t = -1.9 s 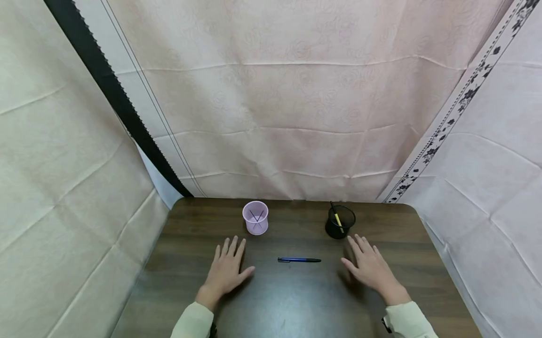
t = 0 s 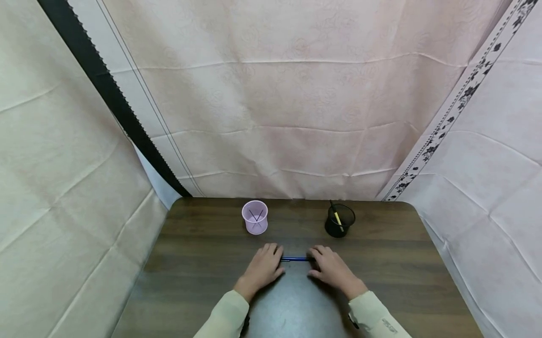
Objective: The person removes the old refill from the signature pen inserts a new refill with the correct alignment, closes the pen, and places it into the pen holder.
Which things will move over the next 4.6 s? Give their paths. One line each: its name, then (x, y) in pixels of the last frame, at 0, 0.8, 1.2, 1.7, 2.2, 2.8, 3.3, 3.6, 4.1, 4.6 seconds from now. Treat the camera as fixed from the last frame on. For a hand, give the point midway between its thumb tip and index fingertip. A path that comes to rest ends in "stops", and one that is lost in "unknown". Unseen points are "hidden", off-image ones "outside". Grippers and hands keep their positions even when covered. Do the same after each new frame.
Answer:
blue pen barrel: (292, 259) (294, 258) (296, 260) (297, 261) (296, 255) (296, 246) (297, 239) (299, 236) (304, 231) (304, 231)
black pen grip and tip: (310, 259) (308, 258) (309, 260) (309, 261) (312, 255) (315, 246) (318, 239) (320, 237) (323, 233) (322, 233)
left hand: (281, 258) (288, 263) (290, 262) (290, 260) (289, 255) (289, 247) (293, 238) (296, 237) (300, 232) (300, 231)
right hand: (307, 262) (305, 263) (306, 262) (305, 261) (307, 256) (310, 247) (314, 240) (316, 238) (321, 233) (321, 233)

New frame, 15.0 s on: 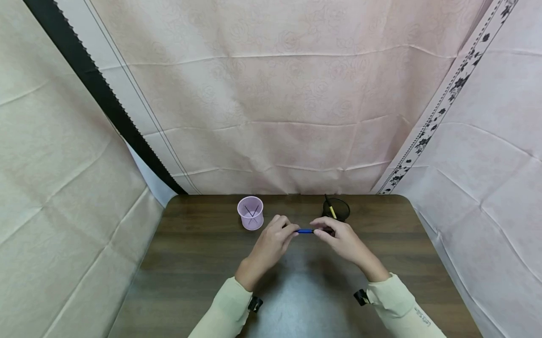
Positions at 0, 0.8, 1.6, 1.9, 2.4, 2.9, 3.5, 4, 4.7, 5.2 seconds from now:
blue pen barrel: (301, 231) (300, 232) (303, 233) (302, 234) (302, 234) (303, 234) (302, 234) (301, 234) (293, 233) (290, 237)
black pen grip and tip: (323, 231) (322, 232) (324, 233) (323, 233) (323, 233) (324, 234) (324, 234) (324, 233) (331, 233) (335, 232)
right hand: (310, 229) (311, 233) (311, 232) (312, 233) (312, 236) (313, 235) (314, 236) (314, 235) (322, 235) (326, 235)

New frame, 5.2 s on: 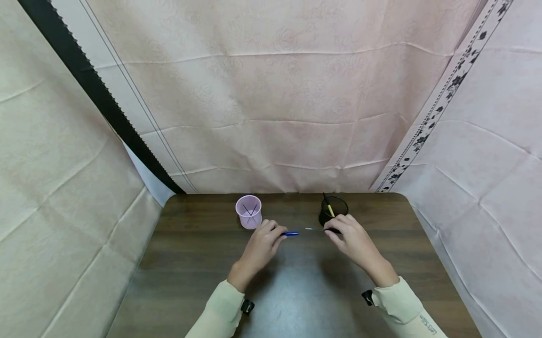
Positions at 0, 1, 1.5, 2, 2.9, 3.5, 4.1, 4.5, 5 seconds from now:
blue pen barrel: (287, 234) (288, 261) stops
black pen grip and tip: (332, 229) (330, 231) (329, 232) (329, 233) (328, 233) (328, 233) (325, 233) stops
left hand: (285, 234) (286, 262) (287, 266) (287, 267) (287, 266) (286, 242) (299, 233) (304, 235) (307, 236)
right hand: (323, 232) (320, 233) (319, 234) (320, 235) (318, 236) (319, 235) (317, 235) stops

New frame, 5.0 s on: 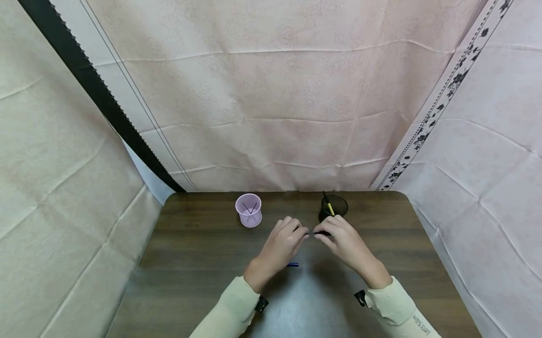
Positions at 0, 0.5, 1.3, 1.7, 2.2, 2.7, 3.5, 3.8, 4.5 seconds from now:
thin pen refill: (310, 234) (310, 233) (306, 234) (305, 233) (302, 233) (299, 233) (293, 232) (290, 236) (289, 240)
left hand: (307, 235) (306, 234) (301, 233) (298, 234) (294, 234) (290, 233) (280, 232) (279, 236) (282, 241)

